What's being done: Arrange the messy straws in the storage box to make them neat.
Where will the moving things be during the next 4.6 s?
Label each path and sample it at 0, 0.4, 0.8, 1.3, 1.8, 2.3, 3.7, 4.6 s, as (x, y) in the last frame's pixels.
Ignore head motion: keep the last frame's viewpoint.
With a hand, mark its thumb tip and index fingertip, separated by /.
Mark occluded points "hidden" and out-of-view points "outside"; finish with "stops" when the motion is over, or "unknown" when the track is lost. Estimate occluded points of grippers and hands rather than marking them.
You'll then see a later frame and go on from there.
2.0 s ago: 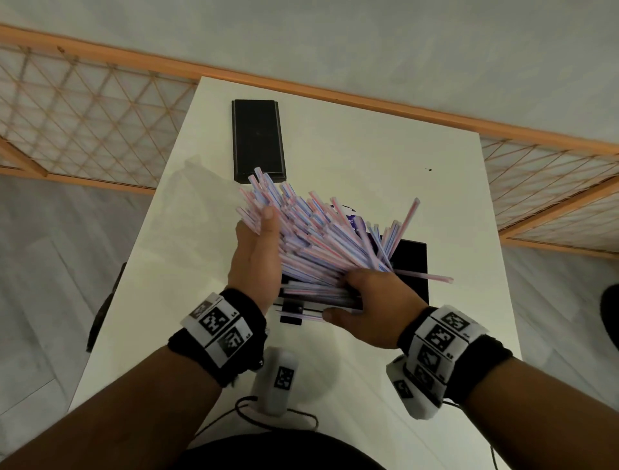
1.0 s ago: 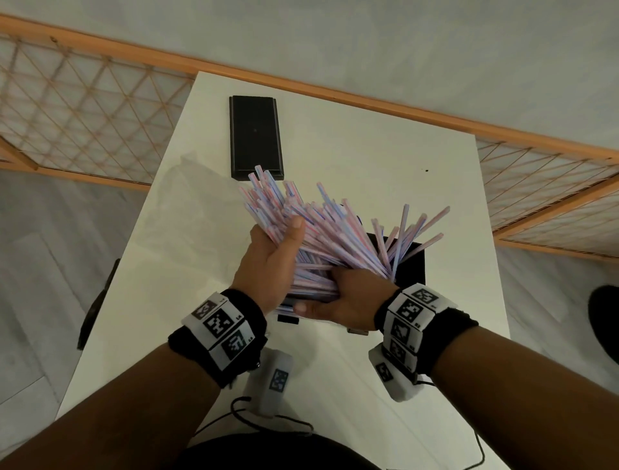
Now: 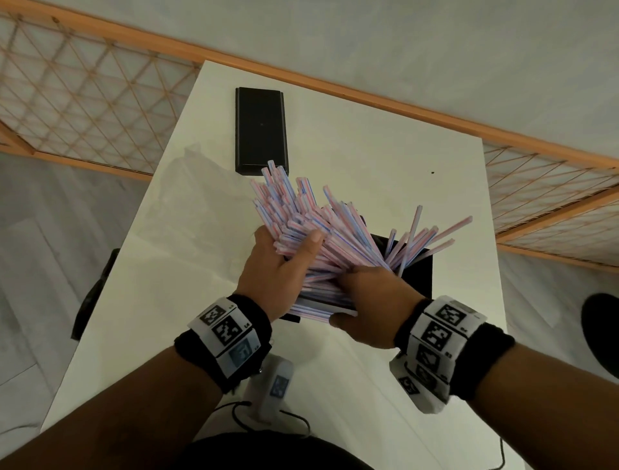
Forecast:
large bundle of pink and blue striped straws: (321, 240) (322, 238) (322, 237) (324, 247) (323, 245) (333, 253) (328, 253) (340, 259)
left hand: (316, 231)/(293, 220) (322, 234)/(294, 218) (329, 233)/(290, 226) (323, 240)/(293, 235) (332, 250)/(292, 237) (331, 221)/(289, 205) (334, 228)/(287, 209) (413, 242)/(403, 201)
right hand: (328, 316)/(339, 298) (310, 320)/(326, 303) (305, 321)/(323, 288) (324, 328)/(333, 306) (315, 329)/(315, 299) (430, 287)/(458, 289) (391, 272)/(413, 274) (393, 298)/(405, 290)

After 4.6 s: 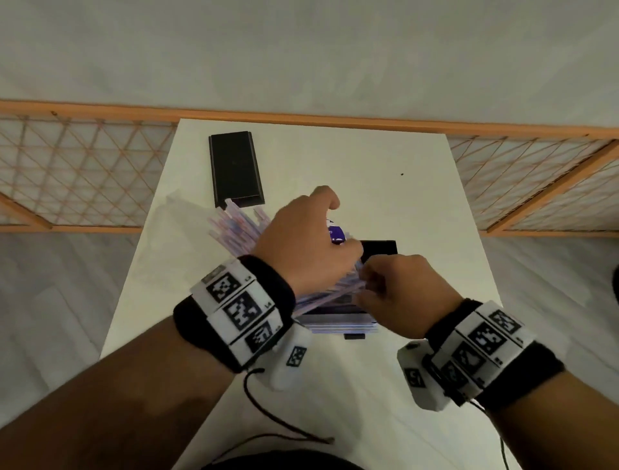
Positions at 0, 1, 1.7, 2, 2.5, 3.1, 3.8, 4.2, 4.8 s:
large bundle of pink and blue striped straws: (295, 266) (301, 276) (282, 265) (286, 258) (291, 259) (280, 262) (284, 258) (285, 261) (293, 265)
small bunch of striped straws: (331, 327) (331, 327) (331, 327) (331, 327) (331, 327) (331, 327) (331, 327) (331, 327) (317, 326)
left hand: (351, 238)/(339, 204) (329, 197)/(324, 190) (221, 216)/(230, 226) (291, 238)/(277, 206) (297, 241)/(286, 226) (245, 202)/(243, 217) (283, 210)/(272, 211) (279, 227)/(245, 223) (251, 327)/(257, 320)
right hand: (354, 294)/(364, 285) (306, 257)/(323, 273) (289, 311)/(322, 263) (285, 303)/(322, 252) (276, 299)/(304, 254) (303, 293)/(331, 265) (278, 287)/(312, 261) (303, 306)/(324, 290) (366, 346)/(372, 330)

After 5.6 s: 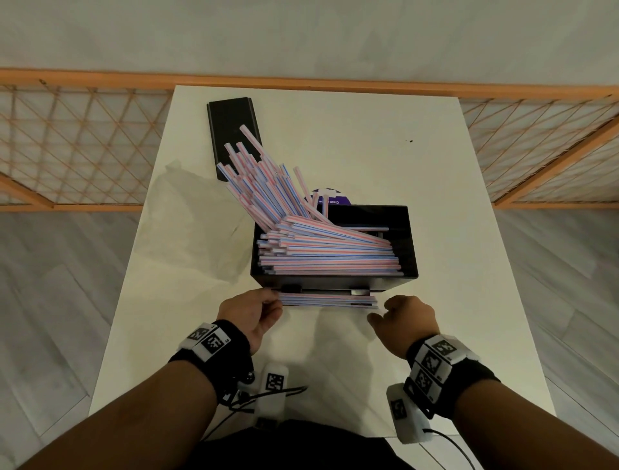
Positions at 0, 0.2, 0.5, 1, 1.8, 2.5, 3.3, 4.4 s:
small bunch of striped straws: (325, 299) (323, 307) (306, 302) (330, 231) hidden hidden hidden hidden
left hand: (276, 296)/(275, 296) (276, 301)/(278, 299) (277, 300)/(273, 298) (253, 187)/(247, 206) (286, 206)/(263, 199) (295, 194)/(282, 180) (235, 165)/(243, 187) (270, 185)/(256, 208)
right hand: (372, 311)/(382, 312) (352, 322)/(368, 310) (327, 307)/(350, 306) (307, 279)/(322, 256) (299, 290)/(302, 254) (295, 288)/(300, 240) (276, 287)/(297, 240) (313, 288)/(318, 246)

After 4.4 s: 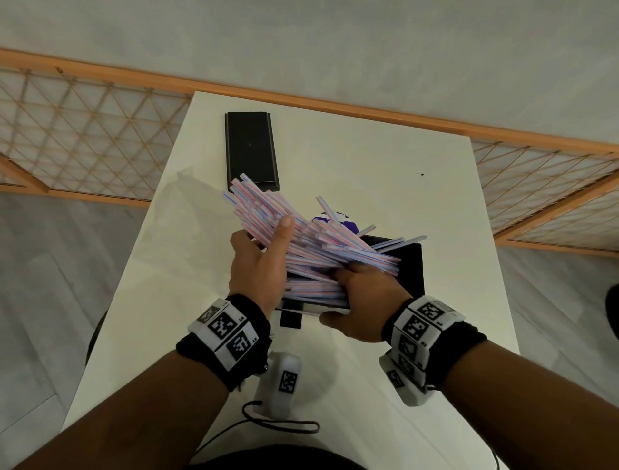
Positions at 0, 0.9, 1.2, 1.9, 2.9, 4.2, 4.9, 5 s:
large bundle of pink and blue striped straws: (308, 250) (304, 256) (305, 259) (305, 260) (304, 257) (325, 262) (321, 253) (321, 253)
left hand: (288, 212)/(268, 231) (276, 206)/(248, 216) (259, 203)/(248, 213) (256, 203)/(255, 234) (231, 215)/(241, 211) (346, 270)/(345, 272) (341, 297)/(350, 274) (336, 293)/(344, 268)
right hand: (318, 319)/(326, 273) (292, 322)/(308, 279) (289, 324)/(301, 279) (294, 319)/(320, 289) (286, 320)/(308, 254) (342, 349)/(340, 353) (342, 302)/(346, 258) (336, 303)/(339, 258)

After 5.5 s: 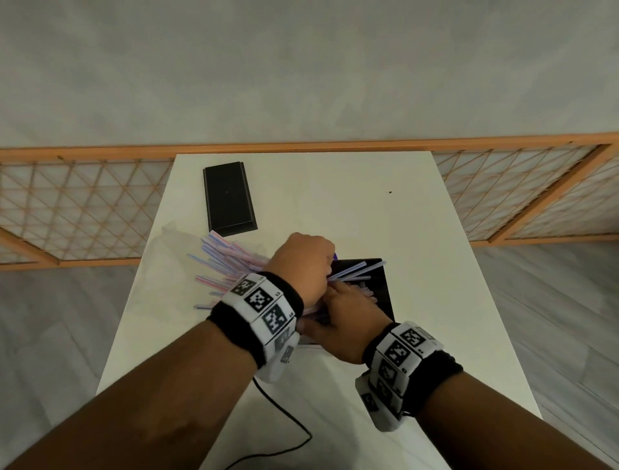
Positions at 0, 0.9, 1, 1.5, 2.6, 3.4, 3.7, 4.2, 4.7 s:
large bundle of pink and blue striped straws: (285, 281) (290, 298) (289, 298) (281, 281) (292, 295) (275, 304) (271, 293) (276, 301) (274, 301)
left hand: (322, 265)/(323, 271) (271, 295)/(286, 302) (272, 297)/(285, 305) (316, 320)/(319, 298) (331, 255)/(325, 254) (319, 202)/(304, 249) (228, 186)/(218, 199) (258, 268)/(255, 274) (250, 269)/(254, 277)
right hand: (295, 322)/(311, 298) (283, 354)/(294, 283) (280, 351)/(289, 280) (320, 313)/(327, 299) (320, 240)/(318, 247) (282, 278)/(306, 300) (280, 302)/(304, 292) (261, 344)/(276, 273) (256, 348)/(264, 290)

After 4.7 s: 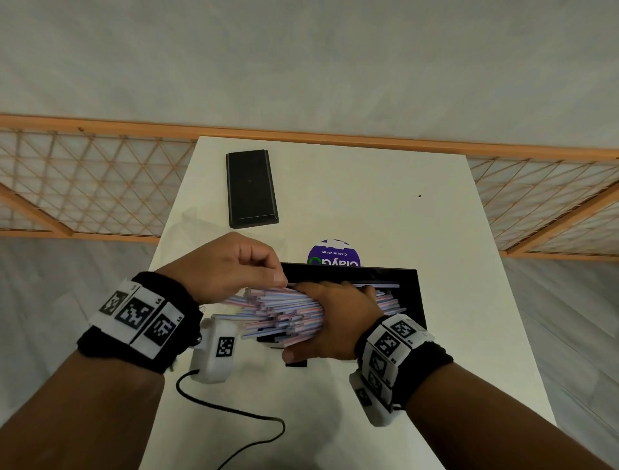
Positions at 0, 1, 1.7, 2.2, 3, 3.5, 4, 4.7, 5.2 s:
left hand: (286, 277)/(286, 284) (288, 285)/(292, 286) (295, 273)/(288, 252) (299, 255)/(298, 260) (266, 241)/(266, 254) (260, 259)/(265, 266) (259, 241)/(262, 258) (261, 240)/(257, 267) (261, 248)/(260, 280)
right hand: (281, 358)/(290, 294) (300, 359)/(329, 271) (317, 326)/(342, 269) (321, 336)/(335, 285) (283, 352)/(297, 280) (270, 336)/(299, 285) (293, 344)/(314, 278) (281, 333)/(314, 281) (284, 353)/(302, 290)

